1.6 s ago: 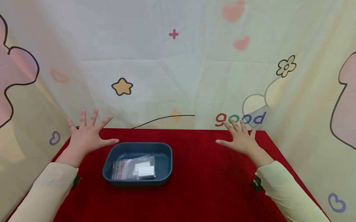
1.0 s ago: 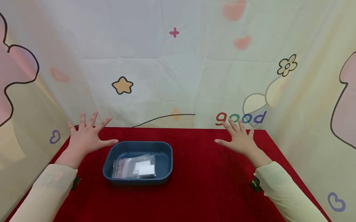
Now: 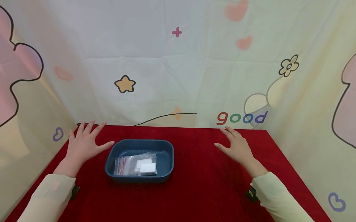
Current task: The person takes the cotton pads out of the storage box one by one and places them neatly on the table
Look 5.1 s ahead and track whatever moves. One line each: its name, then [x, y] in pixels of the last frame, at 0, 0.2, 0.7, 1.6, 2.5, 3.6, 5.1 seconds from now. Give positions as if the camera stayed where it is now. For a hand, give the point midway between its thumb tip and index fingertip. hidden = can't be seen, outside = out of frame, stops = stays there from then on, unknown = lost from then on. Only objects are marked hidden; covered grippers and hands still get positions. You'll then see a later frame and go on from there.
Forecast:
left hand: [114, 132] [113, 134] [111, 137] [114, 144] [118, 144] [119, 146] [118, 147]
right hand: [218, 135] [217, 136] [213, 138] [202, 142] [191, 144] [176, 137] [156, 136]

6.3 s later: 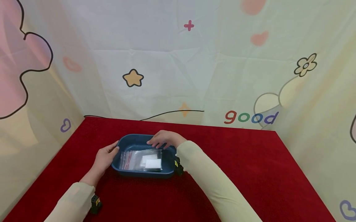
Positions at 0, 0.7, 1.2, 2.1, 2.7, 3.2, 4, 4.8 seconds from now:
clear zip bag with white cotton pad: [145, 160] [145, 160] [146, 161] [146, 160] [145, 157] [146, 155] [149, 149] [150, 151]
right hand: [152, 142] [153, 148] [153, 150] [151, 150] [151, 146] [152, 143] [155, 139] [155, 143]

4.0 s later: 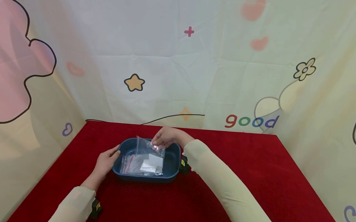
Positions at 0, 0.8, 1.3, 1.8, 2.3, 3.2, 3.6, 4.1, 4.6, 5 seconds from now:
clear zip bag with white cotton pad: [150, 153] [150, 154] [152, 152] [157, 150] [166, 149] [179, 147] [186, 148] [192, 151] [194, 157] [190, 161]
right hand: [155, 143] [156, 147] [157, 146] [163, 144] [170, 142] [183, 140] [188, 142] [194, 144] [195, 151] [192, 155]

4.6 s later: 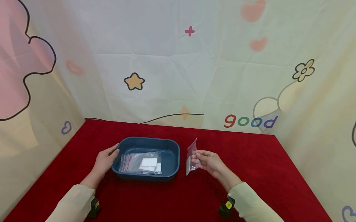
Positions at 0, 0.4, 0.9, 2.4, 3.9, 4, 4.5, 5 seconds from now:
right hand: [194, 150] [191, 154] [196, 157] [200, 162] [202, 163] [203, 162] [203, 155] [202, 149]

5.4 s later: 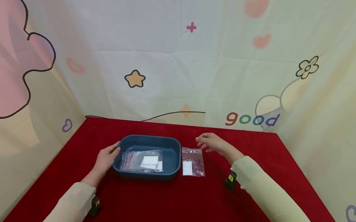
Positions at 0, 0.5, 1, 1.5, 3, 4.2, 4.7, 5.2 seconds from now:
right hand: [197, 139] [182, 134] [166, 134] [155, 138] [151, 149] [150, 151] [149, 148] [151, 144]

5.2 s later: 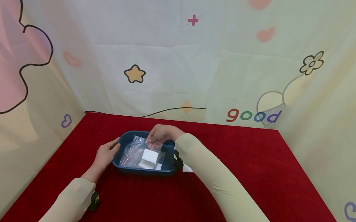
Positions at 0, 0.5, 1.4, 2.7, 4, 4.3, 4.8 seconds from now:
clear zip bag with white cotton pad: [146, 151] [149, 147] [151, 143] [166, 146] [189, 154] [193, 155] [201, 157]
right hand: [151, 141] [153, 138] [159, 136] [175, 141] [194, 150] [198, 151] [206, 153]

